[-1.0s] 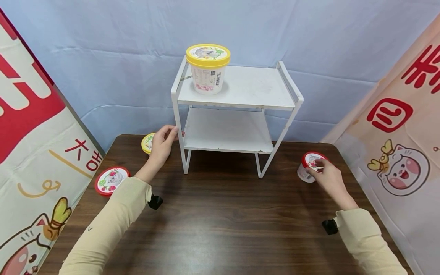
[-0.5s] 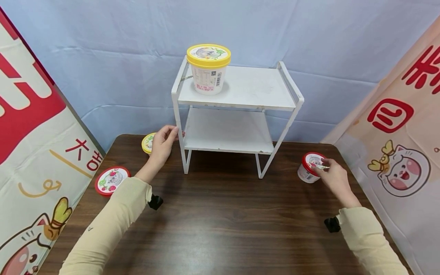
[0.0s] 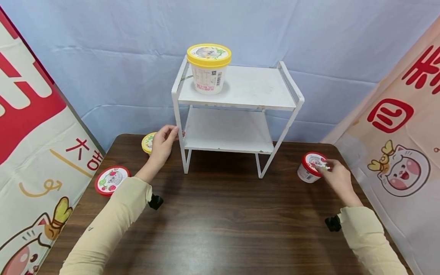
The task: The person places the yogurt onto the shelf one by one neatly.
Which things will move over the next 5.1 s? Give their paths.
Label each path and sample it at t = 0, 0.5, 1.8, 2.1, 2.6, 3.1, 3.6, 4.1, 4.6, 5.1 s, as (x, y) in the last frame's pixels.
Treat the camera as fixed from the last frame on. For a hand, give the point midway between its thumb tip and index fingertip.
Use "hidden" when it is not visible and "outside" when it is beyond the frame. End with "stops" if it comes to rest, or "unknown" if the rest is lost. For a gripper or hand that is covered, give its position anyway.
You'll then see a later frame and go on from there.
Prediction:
right hand: (327, 164) (331, 166) (324, 173) (324, 172) (322, 171) (322, 170) (322, 170) (325, 169) stops

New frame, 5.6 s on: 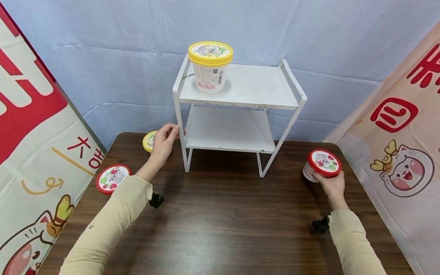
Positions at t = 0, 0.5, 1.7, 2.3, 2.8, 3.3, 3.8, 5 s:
yogurt cup with red lid: (322, 166) (320, 166) (313, 169) (310, 173) (306, 174) (302, 175) (297, 177) (284, 177)
right hand: (329, 169) (328, 169) (322, 173) (318, 176) (315, 178) (310, 179) (306, 181) (292, 182)

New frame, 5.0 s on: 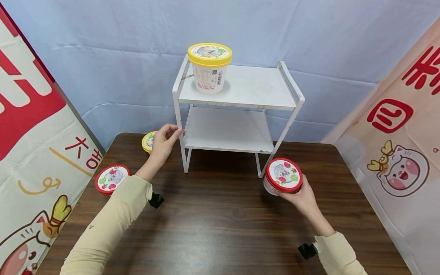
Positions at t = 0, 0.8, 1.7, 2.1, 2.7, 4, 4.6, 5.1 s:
yogurt cup with red lid: (283, 177) (274, 177) (263, 176) (258, 174) (251, 173) (237, 167) (230, 163) (227, 159)
right hand: (290, 182) (282, 181) (270, 178) (265, 178) (258, 176) (245, 169) (239, 166) (235, 160)

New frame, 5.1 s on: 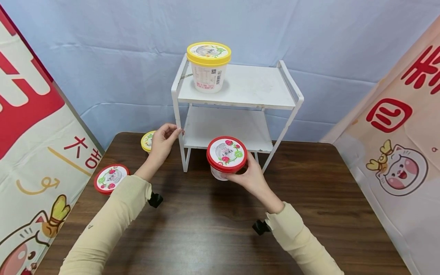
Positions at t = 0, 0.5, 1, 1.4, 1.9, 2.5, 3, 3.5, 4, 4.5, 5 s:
yogurt cup with red lid: (226, 158) (224, 154) (222, 149) (220, 146) (217, 140) (213, 136) (211, 131) (209, 126) (207, 124) stops
right hand: (234, 160) (232, 156) (229, 150) (228, 147) (224, 143) (220, 137) (218, 133) (216, 128) (214, 126) (213, 123) (211, 122)

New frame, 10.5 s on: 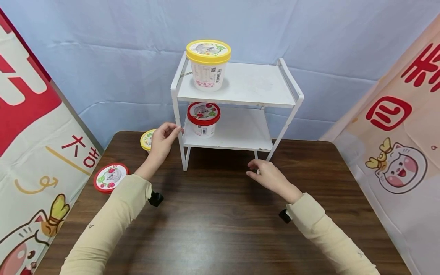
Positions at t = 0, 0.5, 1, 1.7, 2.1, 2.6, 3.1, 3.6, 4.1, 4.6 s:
left hand: (185, 128) (186, 128) (185, 128) (186, 128) (186, 128) (186, 128) (186, 128) (186, 128) (182, 134) (182, 148)
right hand: (252, 169) (262, 166) (272, 157) (286, 143) (287, 137) (284, 136) stops

